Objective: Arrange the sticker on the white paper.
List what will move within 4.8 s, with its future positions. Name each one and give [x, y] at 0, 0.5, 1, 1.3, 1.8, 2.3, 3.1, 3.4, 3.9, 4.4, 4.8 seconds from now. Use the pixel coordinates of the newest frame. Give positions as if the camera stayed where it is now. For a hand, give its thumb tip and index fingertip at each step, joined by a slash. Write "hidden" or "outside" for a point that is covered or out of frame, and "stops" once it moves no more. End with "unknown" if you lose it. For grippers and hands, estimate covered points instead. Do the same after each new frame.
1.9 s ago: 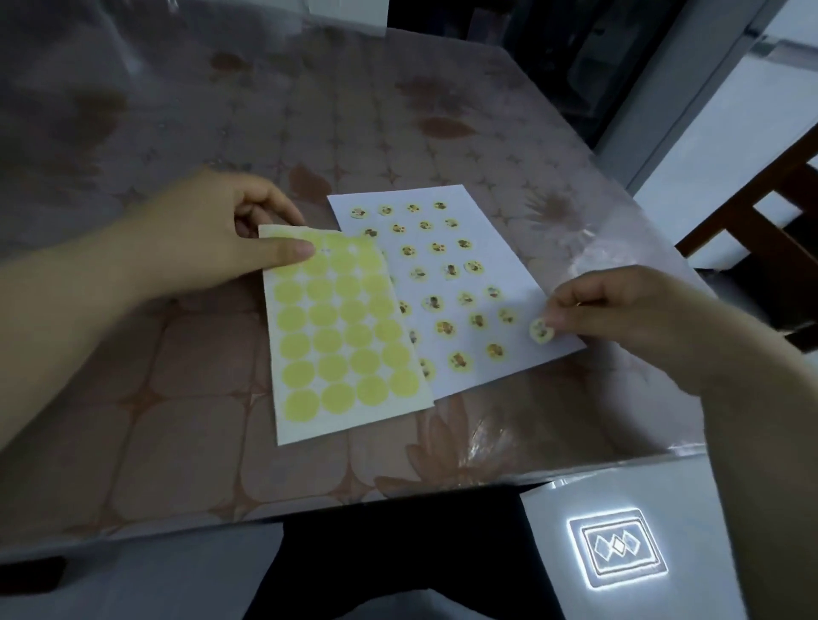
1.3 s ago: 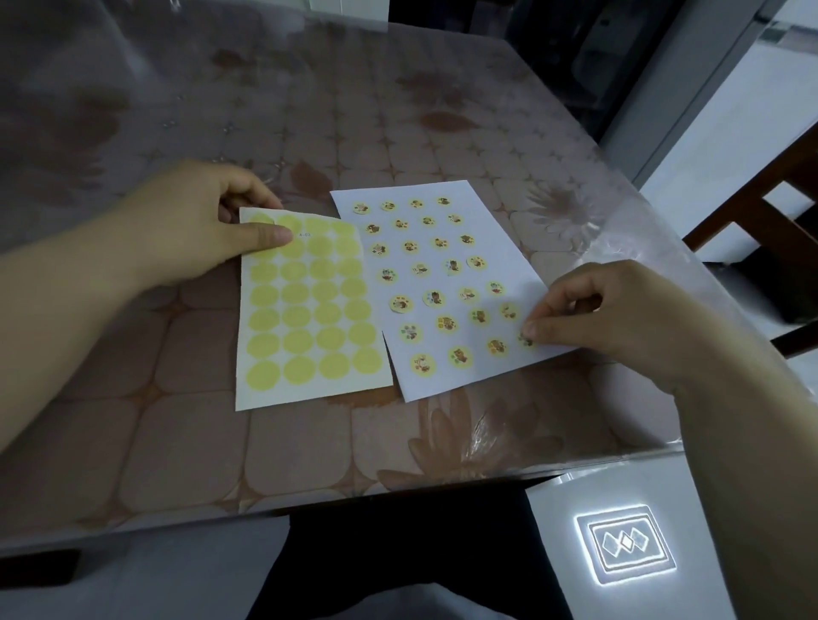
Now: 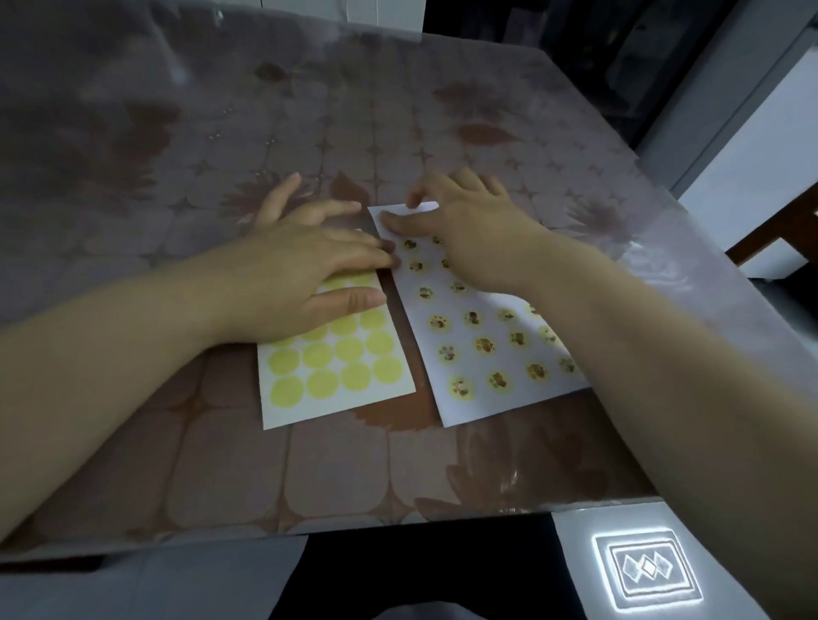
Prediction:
left hand: [391, 293]/[409, 250] [392, 289]/[411, 251] [391, 290]/[407, 255] [392, 288]/[405, 256] [392, 292]/[404, 258] [393, 294]/[403, 255] [406, 298]/[410, 258] [396, 291]/[410, 257] stops
right hand: [447, 225]/[378, 202] [508, 226]/[424, 206] [536, 224]/[452, 212] [571, 213]/[492, 198] [492, 218]/[437, 201] [428, 240]/[404, 234] [516, 239]/[470, 223] [556, 247]/[476, 220] [491, 254]/[441, 228] [509, 245]/[448, 234] [560, 239]/[479, 235]

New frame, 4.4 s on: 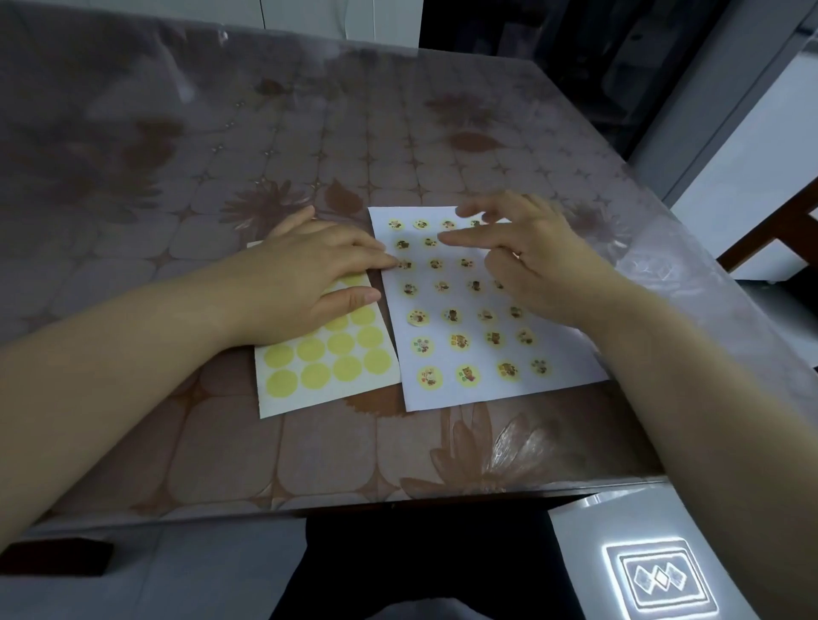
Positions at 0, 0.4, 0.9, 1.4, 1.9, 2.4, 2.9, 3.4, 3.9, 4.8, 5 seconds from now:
white paper with stickers: [469, 297] [469, 297] [468, 295] [466, 294] [456, 292] [460, 288] stops
left hand: [379, 289]/[403, 255] [379, 288]/[403, 254] [380, 288]/[394, 253] [383, 288]/[411, 254] [381, 289]/[383, 262] [379, 289]/[396, 250] stops
right hand: [491, 242]/[435, 235] [543, 237]/[466, 236] [550, 236]/[478, 234] [551, 238]/[482, 245] [473, 276]/[400, 284] [505, 264]/[430, 273] [533, 253]/[453, 263] [549, 250]/[477, 263] [489, 274]/[416, 299] [520, 302]/[431, 302] [537, 288]/[455, 279]

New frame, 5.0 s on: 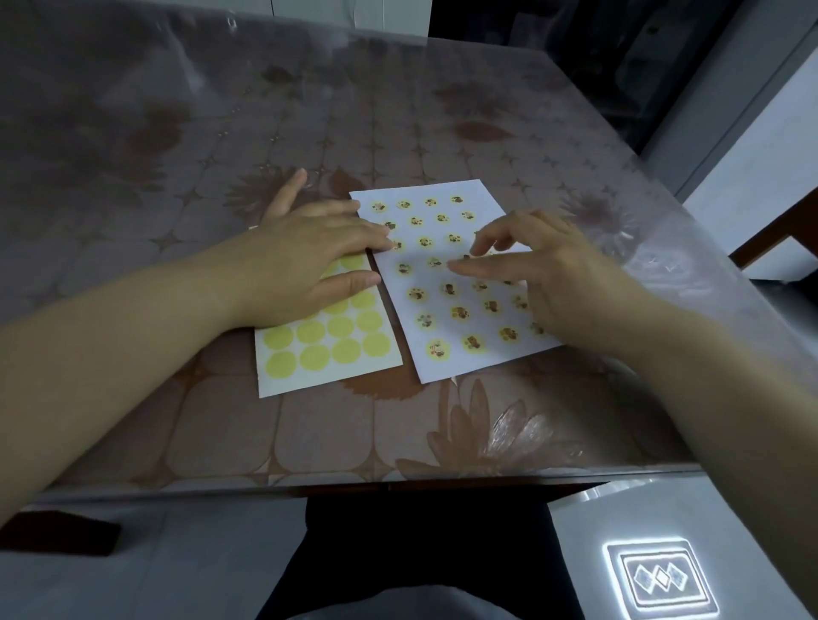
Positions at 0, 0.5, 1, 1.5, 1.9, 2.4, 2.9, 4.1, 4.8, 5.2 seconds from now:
right hand: [540, 276]/[457, 267] [566, 250]/[491, 244] [572, 245]/[507, 250] [516, 281]/[459, 271] [488, 297]/[438, 285] [554, 232]/[498, 261] [572, 231]/[513, 244] [521, 305]/[514, 202] [475, 276]/[485, 194] [454, 309]/[455, 202]

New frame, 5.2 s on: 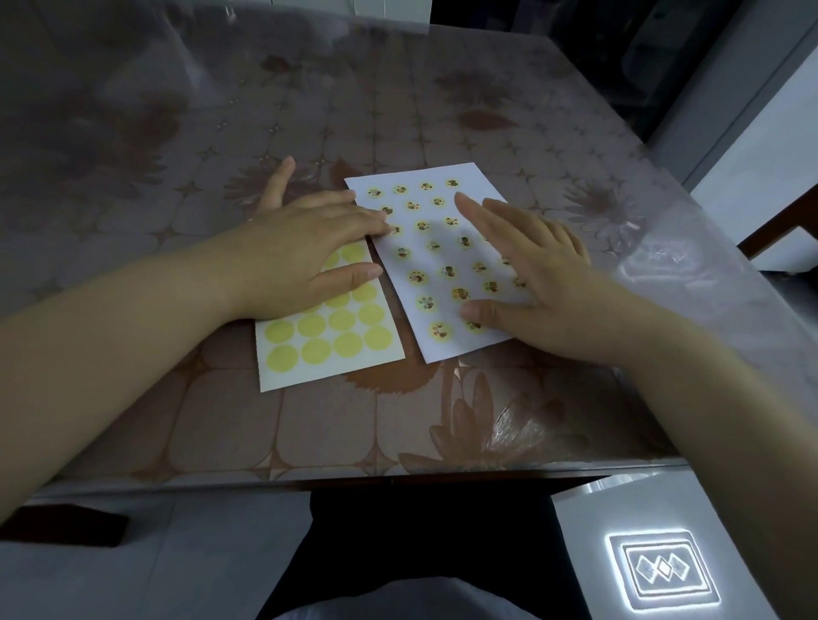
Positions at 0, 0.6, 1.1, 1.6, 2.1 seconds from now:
yellow-dotted sticker backing sheet: [322, 306] [322, 306] [322, 306] [322, 306] [310, 292]
white paper with stickers: [459, 252] [464, 255] [470, 262] [473, 271] [468, 272]
left hand: [380, 265]/[394, 222] [378, 264]/[400, 221] [381, 264]/[408, 224] [383, 260]/[397, 223] [370, 242]/[361, 233]
right hand: [457, 302]/[457, 193] [428, 318]/[419, 213] [452, 271]/[452, 193] [465, 300]/[468, 231] [466, 299]/[473, 232]

